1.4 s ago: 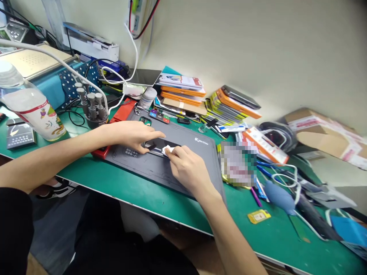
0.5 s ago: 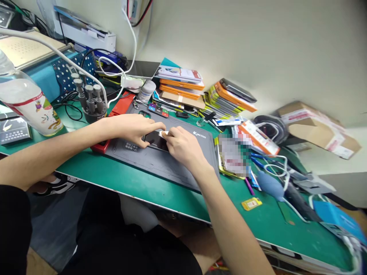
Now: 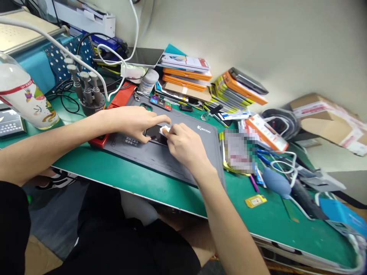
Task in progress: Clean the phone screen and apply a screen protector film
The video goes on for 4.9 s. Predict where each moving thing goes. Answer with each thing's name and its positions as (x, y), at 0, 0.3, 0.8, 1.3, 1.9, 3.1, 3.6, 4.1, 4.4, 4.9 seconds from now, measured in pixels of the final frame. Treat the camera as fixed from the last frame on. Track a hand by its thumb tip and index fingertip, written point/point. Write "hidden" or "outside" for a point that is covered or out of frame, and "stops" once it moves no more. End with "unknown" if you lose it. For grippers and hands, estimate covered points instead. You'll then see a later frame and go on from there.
white cleaning wipe: (165, 130) (167, 139) (166, 134) (164, 129) (161, 126) (150, 126) (151, 136) (154, 129) (154, 127) (161, 132)
left hand: (147, 138)/(166, 125) (148, 139)/(170, 122) (147, 138)/(176, 115) (147, 138)/(173, 113) (147, 137)/(171, 112) (145, 143)/(165, 116) (149, 145)/(159, 124) (150, 145)/(158, 126) (147, 144)/(158, 125) (142, 147)/(161, 122)
right hand: (168, 136)/(162, 135) (171, 145)/(163, 143) (167, 141)/(161, 139) (161, 134)/(156, 135) (159, 133)/(154, 134) (155, 132)/(151, 133) (155, 141)/(149, 139) (152, 135)/(146, 135) (150, 136)/(144, 137) (155, 139)/(147, 139)

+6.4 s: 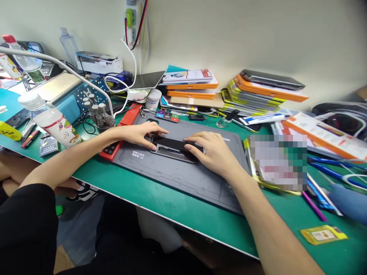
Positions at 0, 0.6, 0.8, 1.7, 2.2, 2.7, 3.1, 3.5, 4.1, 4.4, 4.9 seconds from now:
left hand: (156, 151)/(168, 135) (157, 149)/(167, 137) (156, 149)/(167, 136) (153, 155)/(167, 138) (156, 153)/(168, 136) (158, 153)/(169, 135) (157, 157)/(167, 137) (159, 152)/(169, 143) (156, 149)/(166, 143) stops
right hand: (186, 145)/(183, 142) (190, 158)/(186, 145) (194, 157)/(189, 145) (191, 162)/(188, 145) (190, 161)/(189, 146) (190, 160)/(187, 145) (188, 160)/(187, 145) (192, 158)/(185, 145) (196, 158)/(187, 151) stops

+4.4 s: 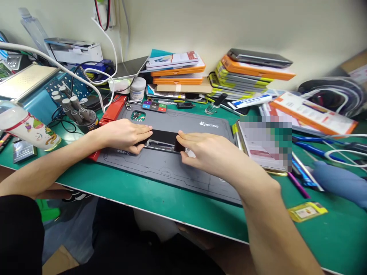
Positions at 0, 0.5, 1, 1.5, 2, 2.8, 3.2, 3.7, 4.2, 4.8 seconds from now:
white cleaning wipe: (191, 153) (191, 153) (191, 153) (191, 153) (191, 153) (191, 153) (190, 147) (168, 150) (166, 149) (172, 147)
left hand: (140, 143)/(151, 135) (140, 143)/(150, 136) (139, 142)/(151, 137) (139, 143)/(156, 134) (139, 142)/(159, 131) (139, 142)/(161, 133) (139, 143)/(161, 134) stops
right hand: (184, 149)/(177, 143) (184, 149)/(177, 144) (183, 149)/(176, 143) (183, 140)/(175, 141) (183, 140)/(176, 142) (189, 140)/(185, 133) (188, 140)/(187, 142) (168, 153)/(165, 155) (164, 148)/(160, 149) (171, 144)/(169, 154)

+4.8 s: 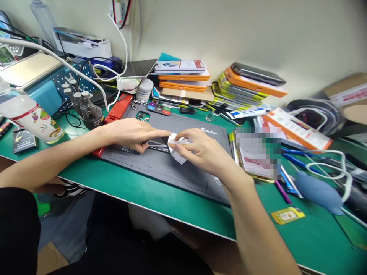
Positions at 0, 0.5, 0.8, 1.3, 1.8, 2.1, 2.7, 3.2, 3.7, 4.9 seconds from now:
white cleaning wipe: (178, 149) (168, 146) (170, 151) (164, 146) (159, 144) (152, 140) (157, 141) (149, 139) (144, 142) (147, 138)
left hand: (142, 144)/(168, 137) (143, 145)/(167, 133) (146, 147)/(165, 126) (144, 150)/(161, 127) (144, 152)/(160, 129) (144, 153)/(161, 127) (144, 151)/(161, 125) (139, 148)/(162, 123) (152, 118)/(160, 122) (149, 114)/(160, 122)
right hand: (175, 146)/(171, 155) (166, 148)/(161, 150) (172, 153)/(169, 162) (164, 150)/(159, 150) (161, 157)/(155, 149) (151, 165)/(148, 139) (148, 164)/(149, 142) (144, 168)/(144, 139) (138, 168)/(141, 140) (139, 155)/(143, 136)

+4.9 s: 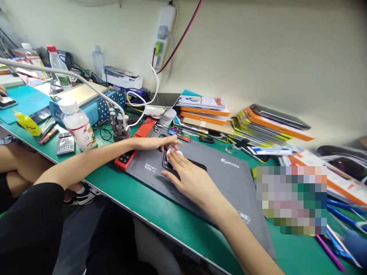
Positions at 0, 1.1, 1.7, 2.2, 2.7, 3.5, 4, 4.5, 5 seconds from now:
white cleaning wipe: (174, 154) (175, 154) (172, 154) (206, 169) (189, 162) (184, 163) (177, 160) (175, 152) (214, 160)
left hand: (178, 133)/(185, 141) (179, 133)/(185, 139) (179, 131)/(184, 139) (180, 132)/(185, 139) (178, 133)/(184, 139) (179, 134)/(185, 141) (179, 135)/(184, 141) (178, 129)/(186, 138) (175, 152)/(184, 144)
right hand: (163, 170)/(166, 152) (158, 172)/(166, 152) (152, 173)/(163, 153) (197, 186)/(196, 168) (172, 183)/(178, 161) (168, 178)/(176, 162) (170, 178)/(170, 162) (168, 175)/(168, 154) (223, 164)/(216, 161)

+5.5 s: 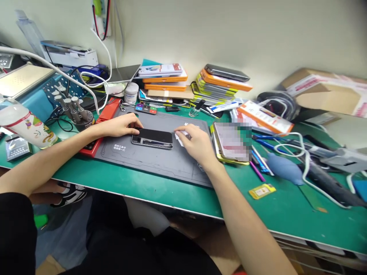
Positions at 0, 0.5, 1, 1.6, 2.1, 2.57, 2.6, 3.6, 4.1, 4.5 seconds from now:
white cleaning wipe: (181, 136) (178, 126) (175, 130) (162, 137) (139, 132) (133, 133) (134, 134) (133, 134) (131, 133) (130, 139)
left hand: (139, 132)/(141, 128) (136, 126)/(141, 129) (136, 129)/(141, 129) (136, 120)/(136, 125) (135, 118)/(132, 125) (139, 116)/(128, 125) (139, 116)/(128, 125) (140, 119)/(126, 127) (139, 118)/(126, 127) (143, 118)/(126, 127)
right hand: (179, 131)/(174, 131) (185, 128)/(179, 126) (177, 131)/(175, 127) (165, 137)/(163, 141) (142, 133)/(140, 139) (135, 136)/(134, 140) (135, 137)/(134, 140) (133, 141)/(131, 138) (128, 145)/(131, 139) (126, 147)/(130, 141)

